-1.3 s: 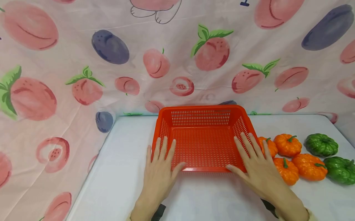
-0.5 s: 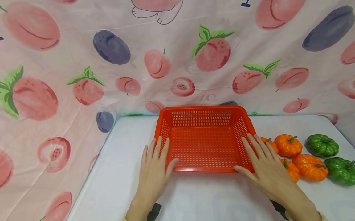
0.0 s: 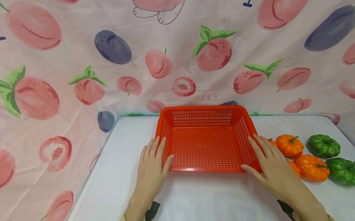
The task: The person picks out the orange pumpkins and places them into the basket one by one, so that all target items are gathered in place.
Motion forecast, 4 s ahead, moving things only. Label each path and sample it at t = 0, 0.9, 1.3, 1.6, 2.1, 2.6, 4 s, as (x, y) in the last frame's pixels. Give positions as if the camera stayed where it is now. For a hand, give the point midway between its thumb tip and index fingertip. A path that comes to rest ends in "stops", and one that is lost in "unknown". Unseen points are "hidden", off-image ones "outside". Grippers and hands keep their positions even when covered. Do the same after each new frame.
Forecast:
left hand: (170, 146) (167, 144) (165, 143) (164, 142) (162, 140) stops
right hand: (246, 152) (254, 154) (258, 155) (261, 155) (267, 156) (270, 157) (275, 165)

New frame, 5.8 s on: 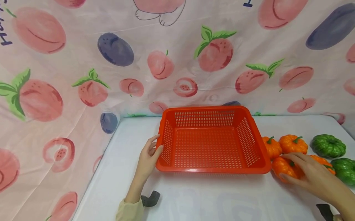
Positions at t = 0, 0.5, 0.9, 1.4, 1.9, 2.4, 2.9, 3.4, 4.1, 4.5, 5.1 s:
small orange pumpkin: (286, 169) (286, 166) (286, 161) (284, 156) (283, 152) (281, 149) (276, 145) (268, 141) (259, 138) (252, 137) (241, 134)
right hand: (279, 168) (282, 166) (281, 162) (280, 158) (279, 153) (276, 149) (271, 146) (262, 142) (253, 138) (247, 137) (237, 135)

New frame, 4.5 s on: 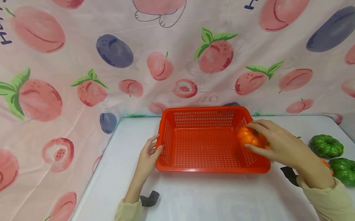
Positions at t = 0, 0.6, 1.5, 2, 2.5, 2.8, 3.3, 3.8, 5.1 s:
small orange pumpkin: (251, 138) (240, 135) (230, 134) (226, 133) (221, 133) (218, 133) (213, 133) (210, 133) (201, 132)
right hand: (246, 138) (236, 136) (225, 134) (221, 133) (217, 133) (213, 133) (208, 132) (205, 133) (196, 130)

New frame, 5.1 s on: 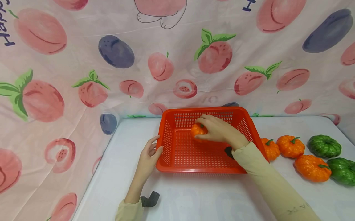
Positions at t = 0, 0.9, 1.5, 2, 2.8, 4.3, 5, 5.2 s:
right hand: (196, 131) (192, 129) (193, 129) (192, 130) (193, 128) (212, 123) (226, 124) (229, 124)

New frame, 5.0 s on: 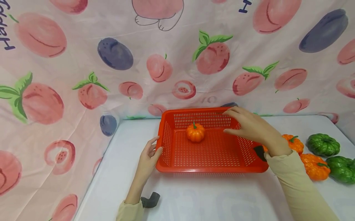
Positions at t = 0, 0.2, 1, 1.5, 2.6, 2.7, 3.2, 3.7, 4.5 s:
right hand: (225, 124) (228, 124) (240, 127) (247, 129) (259, 133) (260, 133) (264, 136) (263, 139) (262, 143)

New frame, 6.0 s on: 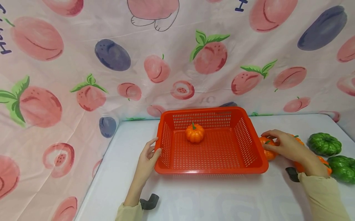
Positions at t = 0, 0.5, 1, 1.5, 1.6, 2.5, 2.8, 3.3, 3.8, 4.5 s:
small orange pumpkin: (267, 149) (267, 145) (268, 141) (269, 139) (270, 138) (273, 134) (272, 133) (269, 131) (263, 128) (252, 129)
right hand: (261, 141) (263, 138) (265, 134) (267, 132) (268, 131) (271, 128) (270, 126) (267, 124) (260, 122) (250, 123)

